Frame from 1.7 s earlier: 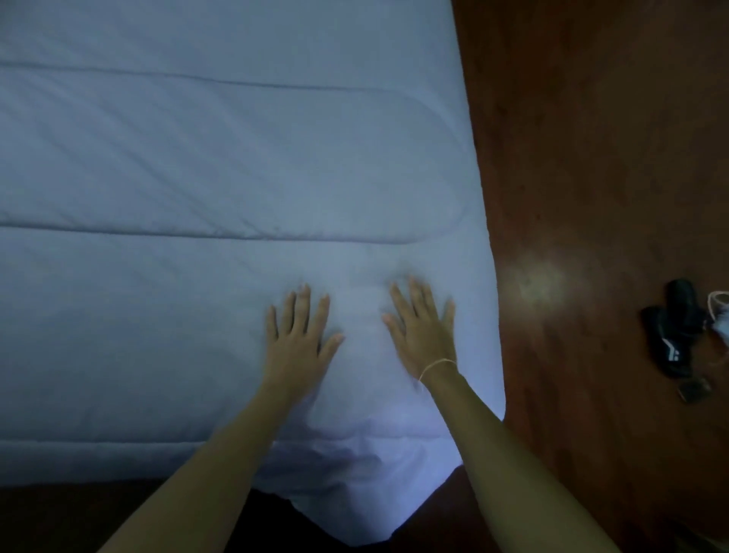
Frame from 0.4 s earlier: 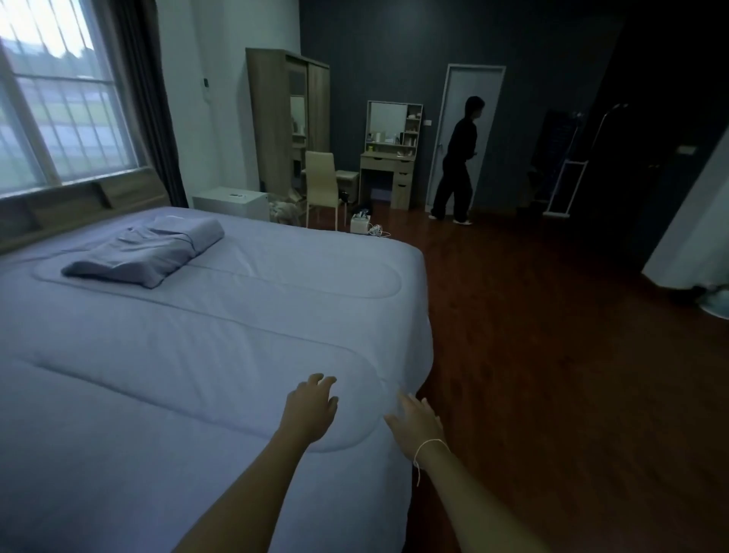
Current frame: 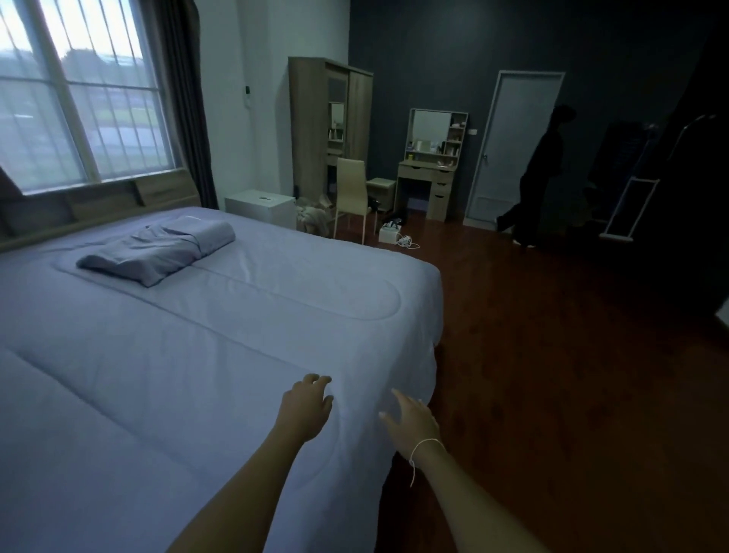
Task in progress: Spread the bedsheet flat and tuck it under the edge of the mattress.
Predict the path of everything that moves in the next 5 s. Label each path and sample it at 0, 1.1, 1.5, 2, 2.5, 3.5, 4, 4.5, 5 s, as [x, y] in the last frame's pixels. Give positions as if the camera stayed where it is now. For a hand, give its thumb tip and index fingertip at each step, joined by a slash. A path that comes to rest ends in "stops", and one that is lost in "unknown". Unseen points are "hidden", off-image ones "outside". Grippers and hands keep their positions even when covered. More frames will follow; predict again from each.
lavender quilted bedsheet: [211, 336] [211, 336] [211, 336] [211, 336] [211, 336] [344, 304] [352, 313] [359, 314] [366, 314]
left hand: [331, 393]/[328, 375] [424, 273]/[419, 265] [425, 250]/[418, 247] [407, 245]/[397, 243] [402, 252]/[393, 253] [401, 261]/[390, 263] [400, 263]/[390, 263] [409, 272]/[399, 270] [434, 284]/[428, 278]
right hand: [382, 410]/[396, 389] [458, 269]/[464, 259] [450, 251]/[453, 244] [428, 243]/[428, 240] [424, 245]/[418, 243] [398, 244]/[393, 244] [405, 252]/[401, 254] [413, 251]/[409, 250] [412, 254]/[407, 253]

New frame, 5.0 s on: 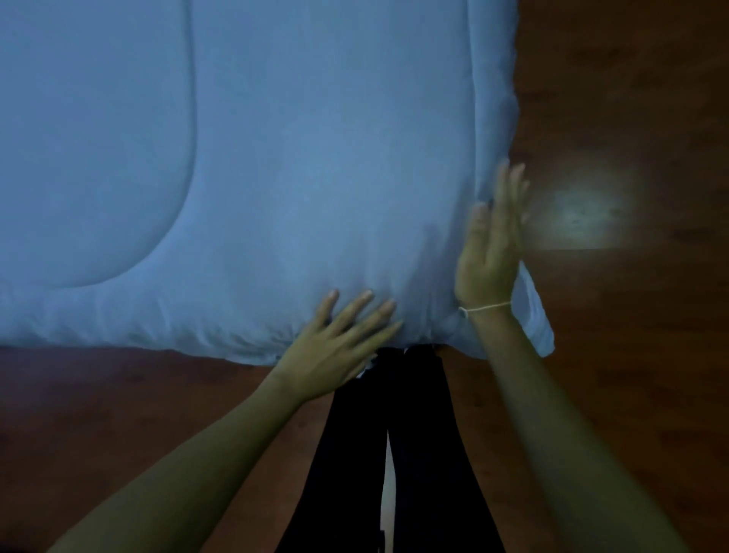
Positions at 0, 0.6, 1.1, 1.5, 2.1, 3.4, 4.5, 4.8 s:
lavender quilted bedsheet: [256, 171] [250, 164] outside outside outside outside outside outside
left hand: [370, 344]/[393, 315] [298, 181]/[263, 142] [306, 260]/[276, 241] [444, 81]/[371, 91] unknown
right hand: [481, 205]/[505, 169] [395, 175]/[417, 124] [543, 242]/[578, 199] outside unknown

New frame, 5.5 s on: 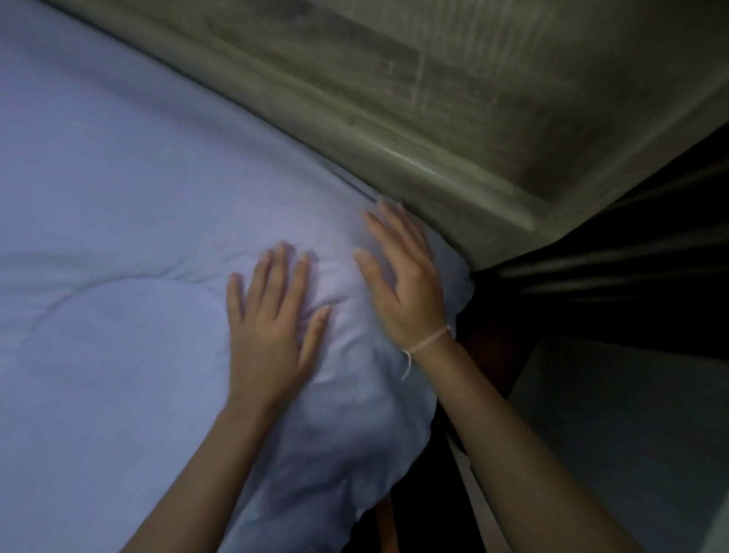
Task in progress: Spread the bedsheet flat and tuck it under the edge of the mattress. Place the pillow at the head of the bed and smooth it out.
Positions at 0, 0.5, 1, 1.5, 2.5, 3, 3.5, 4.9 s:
lavender quilted bedsheet: [182, 285] [185, 297] [196, 305] [214, 304] [289, 310] [95, 342] outside outside
left hand: [322, 302]/[300, 254] [294, 264]/[280, 226] [297, 232]/[276, 190] [293, 232]/[272, 190] [301, 238]/[286, 198] [333, 369]/[322, 316] outside outside
right hand: [364, 247]/[370, 218] [452, 294]/[448, 295] [451, 289]/[453, 281] [439, 304]/[450, 290] [415, 311]/[433, 279] [408, 289]/[424, 267] outside outside

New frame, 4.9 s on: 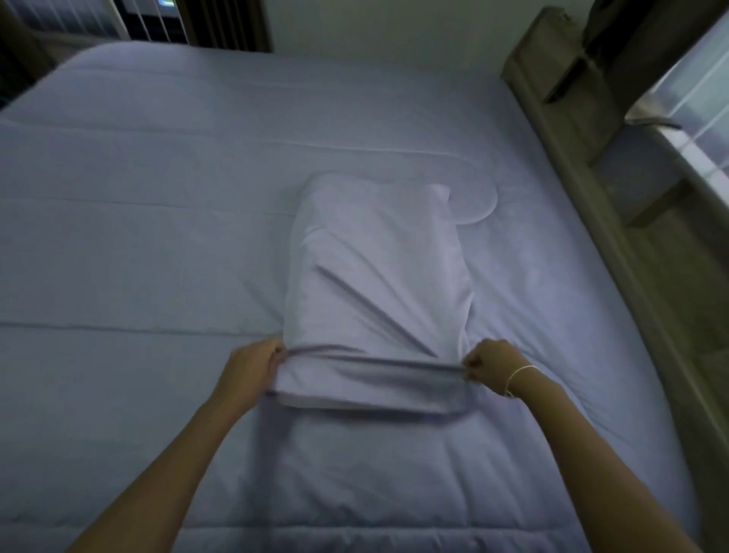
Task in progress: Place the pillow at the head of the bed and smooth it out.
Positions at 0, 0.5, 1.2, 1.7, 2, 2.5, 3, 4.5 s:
pillow in lavender pillowcase: [378, 287] [381, 300] [378, 296] [379, 285] [377, 317] [375, 313] [377, 323] [370, 308]
left hand: [280, 353]/[274, 360] [298, 388]/[282, 397] [269, 410]/[265, 421] [260, 398]/[259, 391] [228, 490]/[233, 472] [273, 416]/[276, 413] [345, 331]/[342, 310] [304, 452]/[269, 387]
right hand: [470, 373]/[468, 377] [481, 422]/[476, 406] [483, 459]/[494, 474] [494, 417]/[484, 414] [499, 528]/[500, 497] [416, 372]/[422, 348] [440, 325]/[455, 306] [417, 449]/[452, 393]

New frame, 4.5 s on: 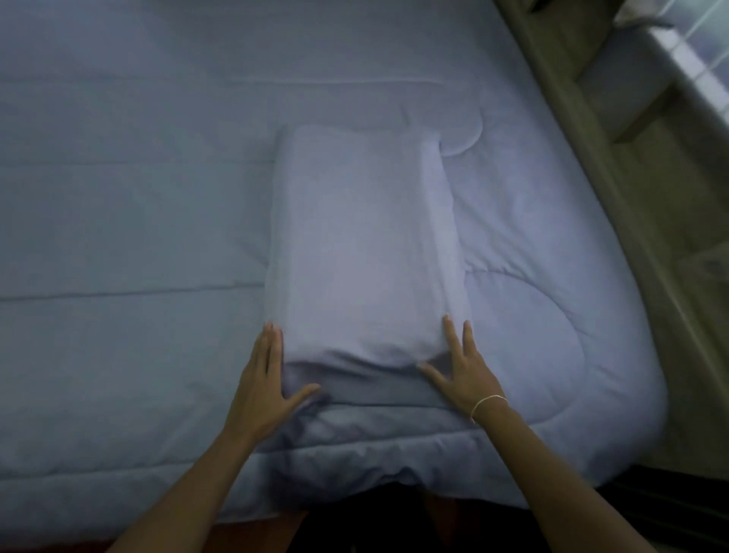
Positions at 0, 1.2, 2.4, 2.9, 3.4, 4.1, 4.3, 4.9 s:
pillow in lavender pillowcase: [362, 251] [363, 260] [376, 281] [573, 308] [715, 266] [710, 257] [719, 255] outside
left hand: [316, 381]/[274, 329] [316, 254]/[298, 228] [332, 237]/[297, 208] [522, 286]/[470, 245] [666, 267]/[600, 238] [695, 426]/[666, 371] [660, 411]/[664, 397] outside
right hand: [419, 368]/[448, 316] [400, 242]/[410, 220] [442, 240]/[446, 243] [680, 246]/[699, 252] outside outside outside outside

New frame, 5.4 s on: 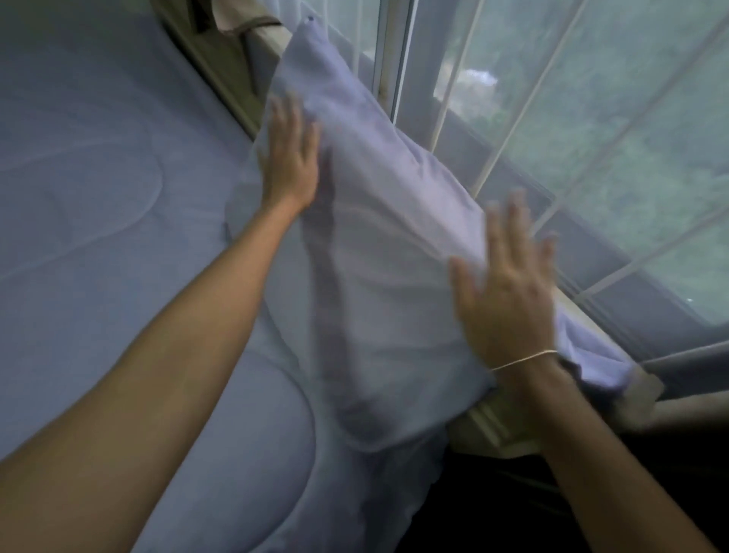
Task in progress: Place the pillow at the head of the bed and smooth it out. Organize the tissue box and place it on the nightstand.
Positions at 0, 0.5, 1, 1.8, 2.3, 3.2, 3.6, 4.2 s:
left hand: [314, 128]/[290, 100] [292, 284]/[274, 262] [233, 355]/[210, 307] [240, 466]/[244, 385] outside outside outside outside
right hand: [459, 252]/[496, 206] [369, 423]/[358, 378] [358, 420]/[379, 362] outside/[529, 524] outside outside outside outside

